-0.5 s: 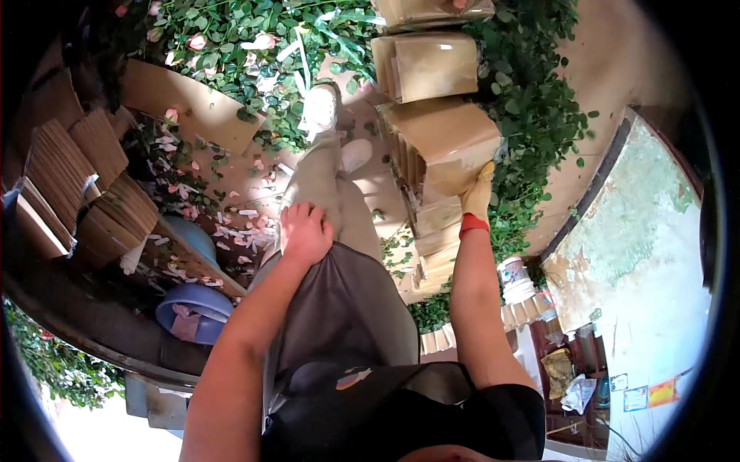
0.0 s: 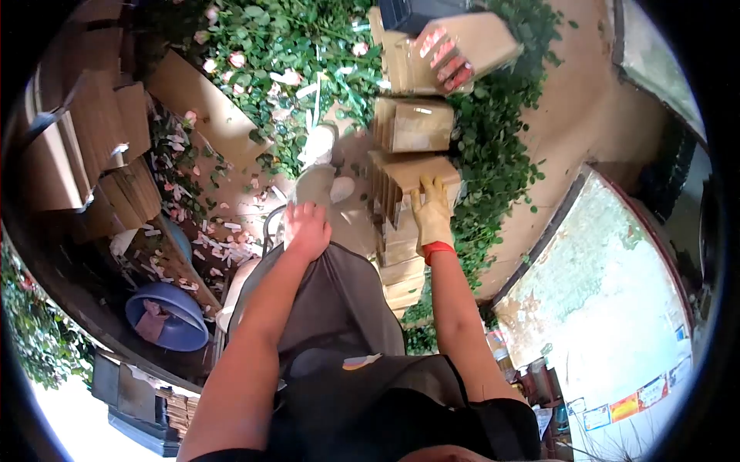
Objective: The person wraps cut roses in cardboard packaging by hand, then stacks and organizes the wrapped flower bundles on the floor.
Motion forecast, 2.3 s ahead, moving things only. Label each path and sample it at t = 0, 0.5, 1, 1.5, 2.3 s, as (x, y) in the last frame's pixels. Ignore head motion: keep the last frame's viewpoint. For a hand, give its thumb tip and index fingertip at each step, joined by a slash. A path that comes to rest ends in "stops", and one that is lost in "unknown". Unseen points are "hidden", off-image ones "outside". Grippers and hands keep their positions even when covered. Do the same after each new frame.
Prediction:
rose bundle wrapped in cardboard and clear plastic: (467, 50) (467, 50) (467, 50) (445, 32) (430, 130)
left hand: (326, 224)/(321, 210) (295, 204)/(286, 186) (464, 12)/(432, 0) (482, 4)/outside (444, 146)/(444, 117)
right hand: (413, 192)/(424, 174) (479, 145)/(473, 140) (514, 73)/(497, 77) (504, 44)/(476, 45) (473, 152)/(459, 165)

